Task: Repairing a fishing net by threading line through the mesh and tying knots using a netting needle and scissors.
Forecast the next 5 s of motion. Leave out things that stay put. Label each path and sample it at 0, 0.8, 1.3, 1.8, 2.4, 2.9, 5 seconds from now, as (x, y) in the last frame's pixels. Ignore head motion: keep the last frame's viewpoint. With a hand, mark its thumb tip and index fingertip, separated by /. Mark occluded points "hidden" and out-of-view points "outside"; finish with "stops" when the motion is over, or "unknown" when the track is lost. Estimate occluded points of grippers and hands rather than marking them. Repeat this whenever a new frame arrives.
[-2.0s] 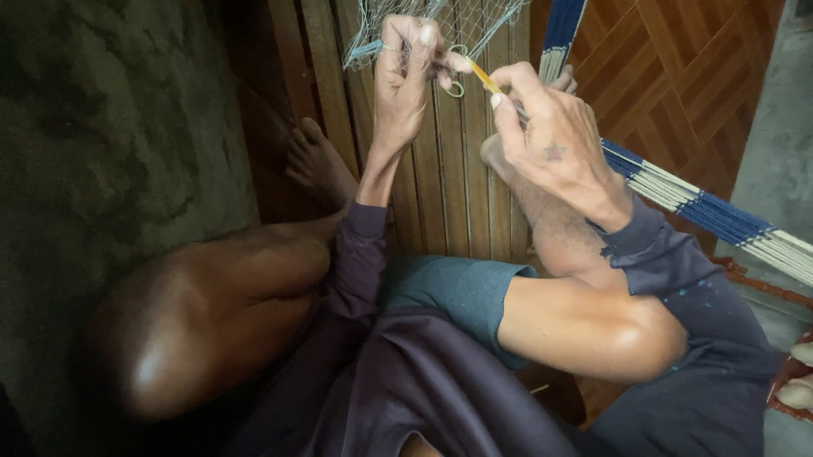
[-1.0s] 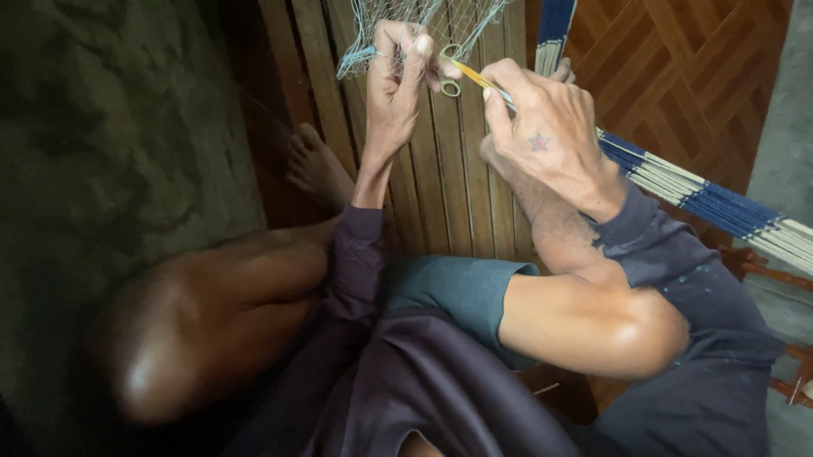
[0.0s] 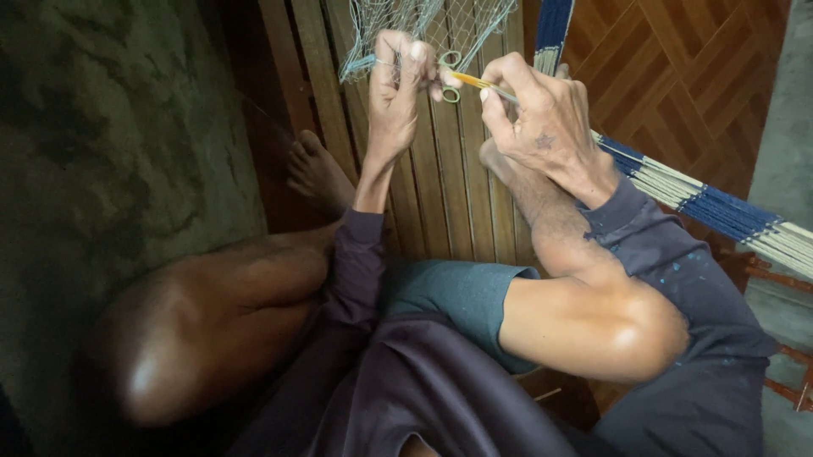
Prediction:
yellow netting needle: (489, 86) (462, 79) (472, 34) (561, 44) (559, 99) (653, 55) (578, 44)
pale mesh fishing net: (426, 23) (438, 7) (426, 18) (429, 26) (427, 31) (424, 32) (412, 34)
left hand: (417, 50)/(418, 62) (438, 60)/(435, 73) (447, 64)/(435, 75) (431, 71)/(431, 68) (433, 66)/(426, 68) stops
right hand: (492, 92)/(492, 86) (453, 84)/(451, 51) (474, 46)/(476, 38) (626, 21)/outside (521, 110)/(529, 137) (578, 61)/(563, 69) (503, 26)/(483, 35)

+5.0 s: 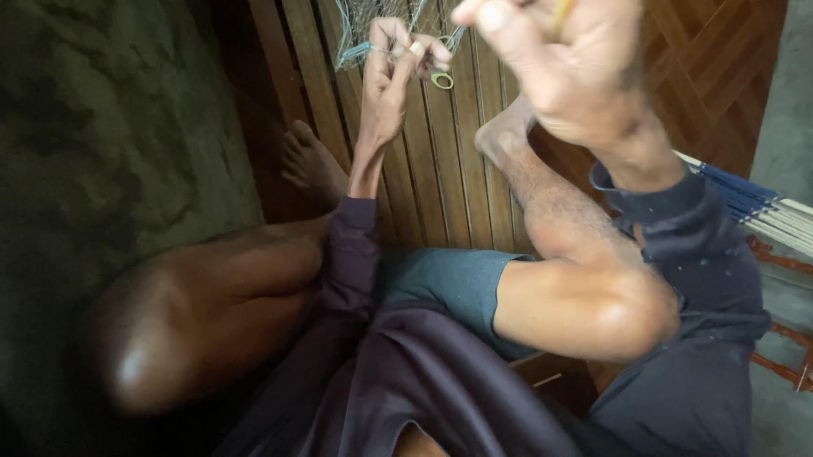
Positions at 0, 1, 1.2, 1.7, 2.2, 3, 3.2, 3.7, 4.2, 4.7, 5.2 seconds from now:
yellow netting needle: (561, 15) (492, 122) (483, 135) outside (519, 28) (472, 68) (469, 61) (472, 63) (464, 60) (446, 81) (467, 81)
pale mesh fishing net: (396, 15) (385, 20) (398, 17) (407, 8) (396, 2) outside outside outside outside outside outside
left hand: (417, 46)/(412, 48) (404, 32)/(397, 47) (401, 27)/(396, 42) (413, 33)/(406, 50) (406, 28)/(405, 47) (417, 33)/(409, 54) (421, 34)/(414, 55) (421, 33)/(419, 52) (425, 35)/(429, 54) (434, 49)/(433, 65) (428, 50)/(414, 59)
right hand: outside/(464, 9) (544, 127)/(505, 152) (507, 131)/(518, 148) (579, 9)/(554, 19) (600, 164)/(591, 200) (480, 70)/(488, 74) (478, 65)/(479, 72) (487, 63)/(482, 73) (479, 62)/(465, 59) (439, 96)/(435, 63) (457, 69)/(450, 71)

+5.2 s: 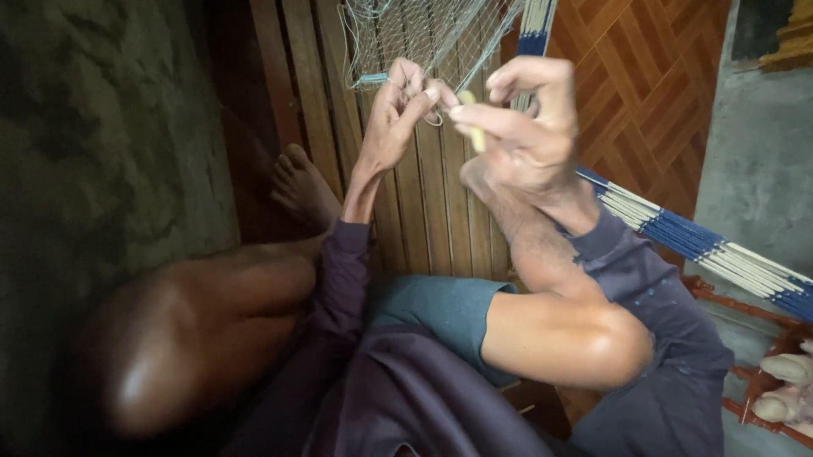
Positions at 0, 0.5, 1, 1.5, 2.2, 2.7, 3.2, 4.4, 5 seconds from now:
yellow netting needle: (473, 121) (603, 85) (507, 142) (473, 176) (468, 183) (453, 185) (460, 173) (427, 170) (424, 163)
pale mesh fishing net: (426, 34) (423, 37) (426, 37) (430, 21) (442, 18) (428, 26) (426, 27) (409, 26) (405, 23)
left hand: (433, 91)/(420, 98) (417, 77)/(421, 87) (418, 81)/(420, 85) (417, 81)/(418, 89) (444, 95)/(417, 91) (436, 88)/(405, 91) (422, 88)/(410, 89) (395, 71)/(408, 75) (405, 72)/(402, 47)
right hand: (463, 109)/(459, 111) (615, 63)/(587, 55) (493, 146)/(482, 160) (458, 186)/(449, 182) (456, 188)/(448, 191) (444, 189)/(436, 190) (446, 183)/(442, 186) (421, 177)/(403, 161) (417, 171)/(394, 145)

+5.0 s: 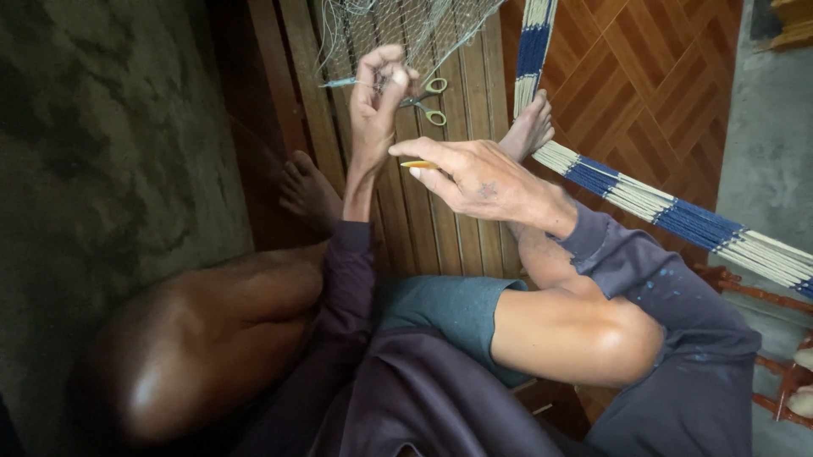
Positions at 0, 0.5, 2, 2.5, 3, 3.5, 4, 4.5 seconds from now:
yellow netting needle: (426, 165) (407, 171) (322, 154) stops
scissors with pale green handles: (420, 102) (420, 102) (420, 102) (420, 102) (443, 115) (423, 138) stops
pale mesh fishing net: (400, 28) (416, 28) (410, 38) (429, 15) (419, 11) (421, 17) stops
left hand: (403, 76)/(399, 52) (391, 67)/(398, 63) (390, 70)/(394, 65) (391, 68)/(396, 64) (384, 69)/(390, 63) (385, 65)/(390, 60) (388, 67)/(393, 61) (393, 69)/(397, 66)
right hand: (418, 174)/(394, 150) (418, 177)/(401, 169) (437, 138)/(412, 104) (439, 116)/(425, 90) (451, 134)/(451, 120) (484, 163)/(461, 160) (474, 156)/(457, 146) (469, 155)/(454, 144)

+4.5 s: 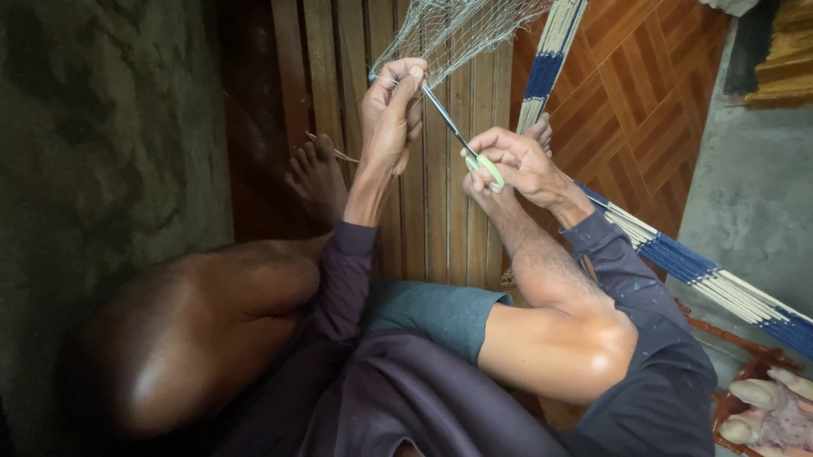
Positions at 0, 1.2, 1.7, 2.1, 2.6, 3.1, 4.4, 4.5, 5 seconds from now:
yellow netting needle: (334, 151) (334, 151) (334, 151) (334, 151) (334, 151) hidden (632, 65) (641, 74) (625, 126)
scissors with pale green handles: (465, 146) (465, 144) (462, 156) (415, 148) (412, 138) (409, 128) stops
pale mesh fishing net: (457, 28) (456, 30) (448, 27) (432, 31) (434, 31) outside outside outside outside
left hand: (420, 71)/(423, 68) (423, 71)/(425, 71) (404, 65)/(410, 66) (395, 64)/(400, 58) (396, 62)/(399, 53) (390, 62)/(392, 54) (410, 65)/(411, 26) (396, 60)/outside (301, 43)/outside
right hand: (484, 166)/(467, 154) (480, 166)/(468, 150) (480, 180)/(467, 164) (425, 152)/(423, 140) (389, 140)/(388, 128) (350, 151)/(353, 150) (572, 28)/(531, 13) (584, 31)/(547, 15) (577, 86)/(562, 97)

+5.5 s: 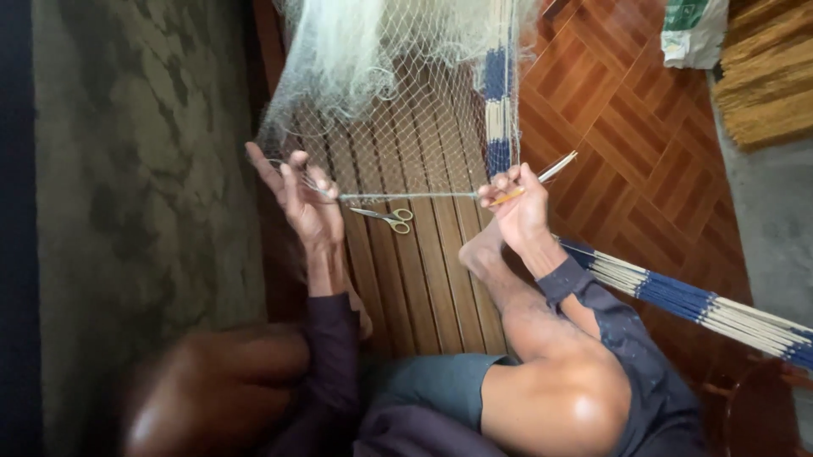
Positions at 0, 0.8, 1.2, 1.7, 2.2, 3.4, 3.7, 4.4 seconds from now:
yellow netting needle: (533, 180) (547, 182) (546, 178) (537, 177) (529, 174) (377, 233) (347, 244) (347, 244)
pale mesh fishing net: (394, 89) (424, 82) (420, 62) (417, 60) (409, 71) (376, 81) (387, 73) (369, 84)
left hand: (282, 169)/(249, 152) (349, 165)/(423, 160) (378, 126)/(383, 130) (398, 112)/(406, 116) (379, 117)/(399, 127) (362, 124)/(371, 137) (380, 132)/(367, 109) (357, 116)/(371, 124)
right hand: (525, 161)/(513, 175) (542, 167)/(530, 177) (538, 166)/(526, 177) (535, 168)/(525, 179) (534, 168)/(521, 178) (375, 263)/(371, 258) (375, 256)/(369, 249) (379, 251)/(382, 241)

